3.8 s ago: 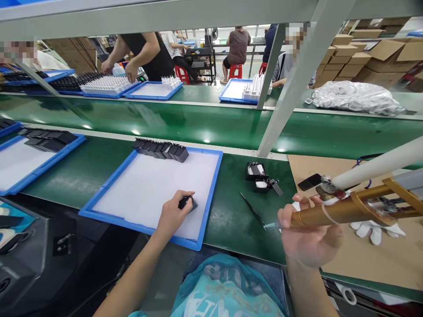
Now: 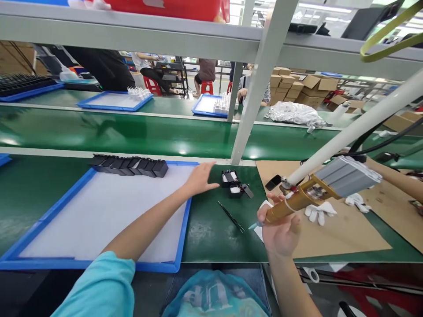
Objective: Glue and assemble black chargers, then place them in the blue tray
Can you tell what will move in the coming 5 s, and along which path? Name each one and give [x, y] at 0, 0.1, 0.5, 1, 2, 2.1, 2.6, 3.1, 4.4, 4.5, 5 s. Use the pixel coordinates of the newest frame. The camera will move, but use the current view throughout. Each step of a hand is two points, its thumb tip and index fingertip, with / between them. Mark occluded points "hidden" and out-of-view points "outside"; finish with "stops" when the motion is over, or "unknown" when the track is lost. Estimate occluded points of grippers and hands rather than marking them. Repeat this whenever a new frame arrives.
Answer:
gold glue dispenser: [301, 198] [301, 198] [303, 202] [293, 200] [278, 194] [279, 192] [277, 194] [275, 196] [299, 190] stops
black charger: [227, 179] [226, 177] [213, 214] [212, 231] [217, 237] [217, 238] [216, 233] [218, 234] [219, 221] [218, 221] [216, 225]
left hand: [215, 183]/[214, 162] [226, 186]/[227, 165] [209, 223]/[216, 203] [214, 239]/[211, 214] [221, 240]/[218, 222] [221, 241]/[219, 222] [221, 236]/[217, 220] [227, 235]/[223, 217] [221, 225]/[224, 218] [221, 226]/[223, 217] [209, 212]/[212, 208]
right hand: [299, 214]/[281, 198] [297, 215]/[282, 201] [303, 220]/[280, 202] [287, 217]/[269, 195] [271, 210]/[250, 196] [271, 210]/[250, 200] [267, 212]/[247, 193] [265, 216]/[242, 201] [298, 206]/[278, 189] [298, 207]/[277, 189] [295, 206]/[280, 187]

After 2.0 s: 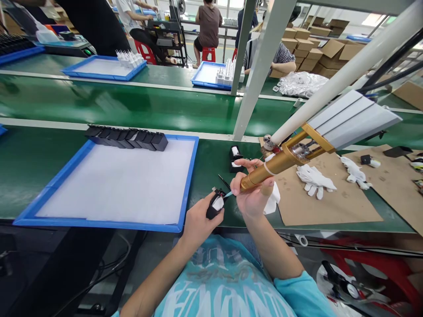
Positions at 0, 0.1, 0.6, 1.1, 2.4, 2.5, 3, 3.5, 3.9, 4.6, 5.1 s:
gold glue dispenser: [283, 161] [284, 160] [281, 160] [280, 162] [305, 160] [304, 160] [303, 158] [301, 157] [298, 157] [298, 156] [295, 158]
black charger: [216, 205] [217, 206] [215, 202] [218, 203] [218, 192] [217, 193] [214, 194] [203, 194] [176, 144] [169, 141] [169, 141]
black charger: [235, 152] [235, 152] [235, 152] [235, 152] [235, 152] [235, 152] [235, 152] [235, 152] [235, 152] [234, 155] [206, 181]
left hand: [220, 208]/[218, 192] [220, 209]/[218, 193] [220, 205]/[217, 191] [226, 204]/[223, 188] [221, 195]/[224, 190] [221, 197]/[223, 189] [209, 182]/[212, 180] [197, 181]/[205, 179] [180, 148]/[178, 141] [228, 160]/[242, 151] [207, 185]/[207, 178]
right hand: [273, 177]/[251, 166] [273, 176]/[252, 169] [269, 179]/[248, 161] [267, 182]/[243, 168] [301, 176]/[281, 160] [302, 177]/[281, 160] [298, 176]/[284, 158] [296, 175]/[284, 158] [292, 175]/[282, 159] [291, 173]/[280, 161] [290, 175]/[281, 162]

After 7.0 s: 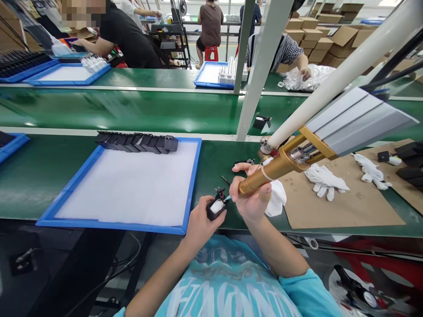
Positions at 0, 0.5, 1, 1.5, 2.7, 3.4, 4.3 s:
gold glue dispenser: [281, 165] [281, 162] [280, 165] [279, 166] [301, 164] [302, 166] [301, 160]
black charger: [216, 208] [215, 204] [217, 204] [218, 205] [228, 190] [229, 191] [213, 195]
left hand: [223, 210]/[214, 201] [224, 206]/[215, 197] [227, 204]/[220, 194] [228, 203]/[222, 192] [219, 196]/[222, 183] [223, 197]/[219, 186] [197, 183]/[207, 180]
right hand: [269, 183]/[248, 177] [269, 182]/[247, 165] [264, 185]/[242, 166] [269, 187]/[245, 165] [303, 177]/[281, 169] [303, 177]/[282, 171] [299, 176]/[285, 160]

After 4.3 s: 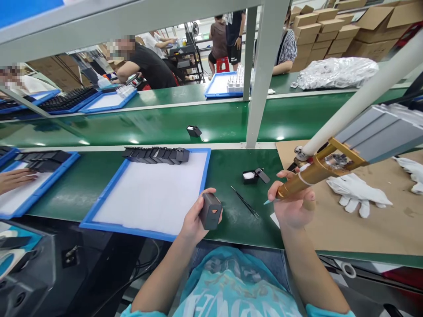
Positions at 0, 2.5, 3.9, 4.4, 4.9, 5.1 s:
gold glue dispenser: [313, 172] [318, 148] [302, 140] [292, 139] [287, 138] [285, 138]
black charger: [211, 211] hidden [207, 188] [204, 191] [203, 189] [200, 188]
right hand: [311, 190]/[295, 171] [275, 175]/[291, 160] [271, 177]/[295, 157] [270, 178]/[292, 158] [268, 179]/[288, 158] [267, 180]/[287, 159]

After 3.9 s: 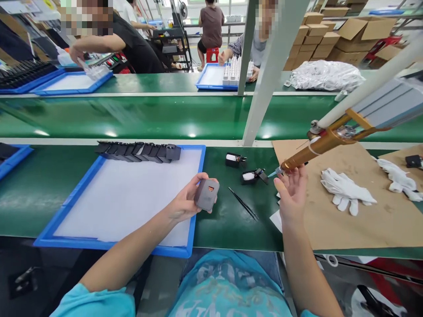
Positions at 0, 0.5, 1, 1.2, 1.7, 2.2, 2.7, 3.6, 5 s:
gold glue dispenser: [325, 143] [333, 142] [333, 141] [332, 142] [332, 143] [331, 141] [331, 139] [327, 115] [327, 115]
black charger: [207, 194] [203, 197] [203, 195] [199, 194] [195, 194] [194, 193] [201, 195] [224, 212] [233, 228]
left hand: [202, 212]/[206, 180] [199, 211]/[200, 182] [198, 209]/[200, 181] [194, 208]/[199, 178] [191, 206]/[199, 180] [189, 206]/[199, 179] [195, 209]/[203, 180] [227, 221]/[228, 193] [216, 193]/[219, 182]
right hand: [275, 179]/[300, 159] [274, 180]/[298, 159] [272, 182]/[294, 160] [271, 182]/[293, 161] [270, 182]/[294, 160] [270, 183]/[295, 160] [270, 181]/[299, 160] [222, 223]/[219, 208] [241, 239]/[234, 227]

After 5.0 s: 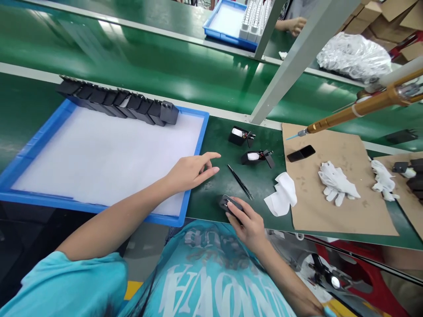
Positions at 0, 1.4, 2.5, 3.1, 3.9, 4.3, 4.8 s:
gold glue dispenser: [377, 102] [377, 102] [377, 102] [377, 102] [377, 102] outside outside
black charger: [229, 204] [220, 195] [214, 168] [182, 115] stops
black charger: [239, 136] [239, 136] [239, 136] [239, 136] [239, 136] [239, 135] [217, 194]
left hand: [217, 167]/[220, 157] [221, 204]/[238, 183] [217, 180]/[220, 157] [184, 129]/[190, 110] [179, 123]/[197, 100] [235, 141]/[248, 125] [216, 201]/[222, 177]
right hand: [234, 215]/[232, 204] [233, 187]/[224, 183] [228, 192]/[230, 178] [284, 187]/[293, 175] [326, 146]/[357, 129] [328, 108]/[346, 90] [317, 139]/[330, 118]

